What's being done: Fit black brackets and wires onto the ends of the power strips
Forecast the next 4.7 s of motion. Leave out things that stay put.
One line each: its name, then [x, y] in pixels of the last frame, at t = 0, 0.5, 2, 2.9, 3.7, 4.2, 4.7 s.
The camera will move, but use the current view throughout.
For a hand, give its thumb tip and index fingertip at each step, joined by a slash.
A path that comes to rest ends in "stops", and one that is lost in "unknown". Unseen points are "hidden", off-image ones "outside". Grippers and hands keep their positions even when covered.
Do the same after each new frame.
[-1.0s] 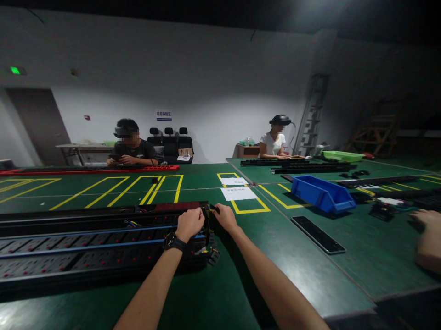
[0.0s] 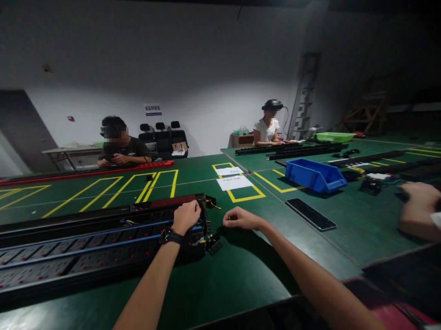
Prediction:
black plastic bracket: [214, 247] [212, 246] [237, 211] stops
right hand: [224, 227]/[225, 228] [220, 242]/[217, 241] [211, 244]/[206, 238] [208, 236]/[203, 235] [201, 243]/[196, 239] [232, 208]/[233, 213] [238, 205]/[243, 214]

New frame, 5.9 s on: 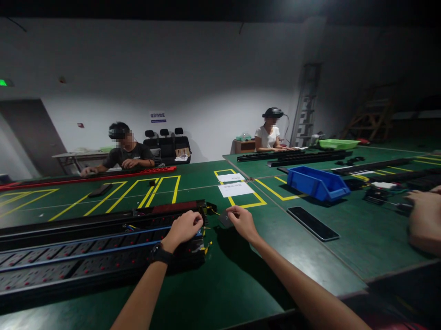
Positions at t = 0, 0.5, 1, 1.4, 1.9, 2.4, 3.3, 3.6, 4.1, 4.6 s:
black plastic bracket: hidden hidden [239, 217] [239, 217] [239, 217] [239, 217] [236, 218] [234, 215] [229, 209] [225, 203]
flat black end plate: [225, 220] [225, 220] [247, 204] [250, 213] [250, 210] hidden hidden [250, 214] stops
right hand: [230, 212]/[225, 212] [229, 213]/[225, 213] [252, 202]/[249, 199] [252, 205]/[255, 204] [249, 212]/[254, 213] [245, 208]/[246, 203] [246, 211]/[246, 215] [223, 212]/[217, 206] [228, 201]/[227, 204] [214, 214]/[214, 218]

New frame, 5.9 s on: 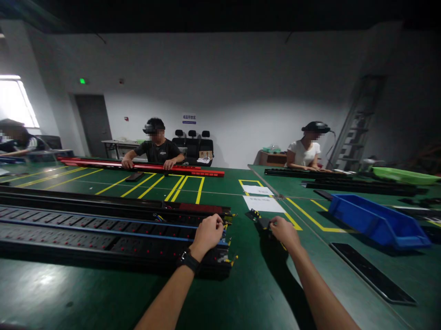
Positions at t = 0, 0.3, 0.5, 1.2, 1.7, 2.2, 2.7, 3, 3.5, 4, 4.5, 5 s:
left hand: [219, 225]/[223, 225] [219, 225]/[222, 225] [219, 224]/[222, 225] [218, 225]/[221, 225] [220, 224]/[221, 223] [227, 226]/[222, 231] [232, 233]/[224, 241] [230, 232]/[222, 241] [229, 232]/[220, 240] [228, 232]/[220, 240] stops
right hand: [273, 224]/[271, 224] [268, 221]/[266, 222] [237, 219]/[236, 220] [226, 221]/[228, 223] [235, 208]/[236, 215] [293, 230]/[297, 239] [282, 223]/[280, 224] [280, 229]/[277, 233] [278, 235]/[276, 235] [278, 228]/[279, 228] [241, 236]/[243, 235] [241, 238]/[243, 237]

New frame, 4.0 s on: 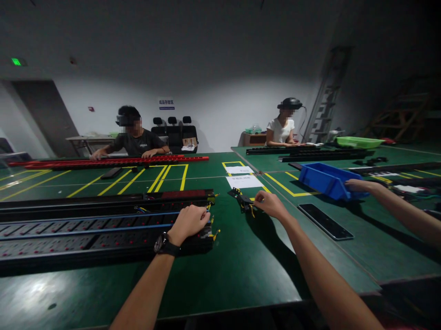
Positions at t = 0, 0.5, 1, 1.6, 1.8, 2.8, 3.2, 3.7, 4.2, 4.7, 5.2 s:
left hand: [209, 212]/[203, 221] [208, 214]/[204, 221] [208, 215]/[203, 222] [208, 215]/[203, 222] [207, 215]/[203, 223] [207, 215]/[203, 222] [207, 215]/[203, 221] [210, 216]/[204, 223] [219, 231]/[212, 235] [217, 232]/[213, 235] [215, 237]/[214, 237]
right hand: [255, 202]/[256, 202] [221, 214]/[223, 213] [221, 216]/[224, 214] [221, 217]/[223, 215] [220, 217]/[222, 214] [212, 229]/[214, 226] [212, 230]/[214, 227] [217, 218]/[218, 217] [221, 214]/[222, 213] [221, 215]/[221, 213] [218, 218]/[220, 216]

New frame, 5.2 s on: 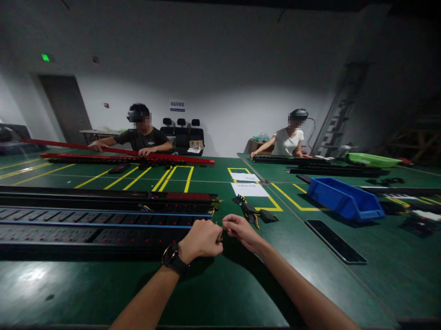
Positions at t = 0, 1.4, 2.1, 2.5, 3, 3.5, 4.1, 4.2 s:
left hand: [218, 245]/[216, 245] [217, 232]/[217, 234] [212, 235]/[213, 239] [214, 236]/[214, 238] [220, 237]/[219, 236] [218, 244]/[214, 244] stops
right hand: [222, 225]/[224, 224] [223, 233]/[222, 233] [223, 245]/[223, 241] [222, 244]/[222, 241] [220, 242]/[222, 239] [221, 243]/[221, 239] [221, 244]/[223, 243] [222, 244]/[223, 244]

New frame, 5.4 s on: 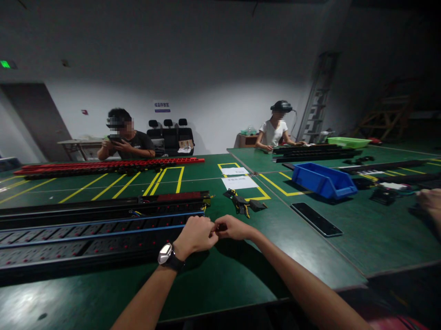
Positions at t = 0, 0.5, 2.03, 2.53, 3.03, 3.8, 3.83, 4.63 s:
right hand: [217, 237]/[215, 236] [219, 236]/[214, 236] [243, 200]/[244, 204] [236, 204]/[241, 211] unknown

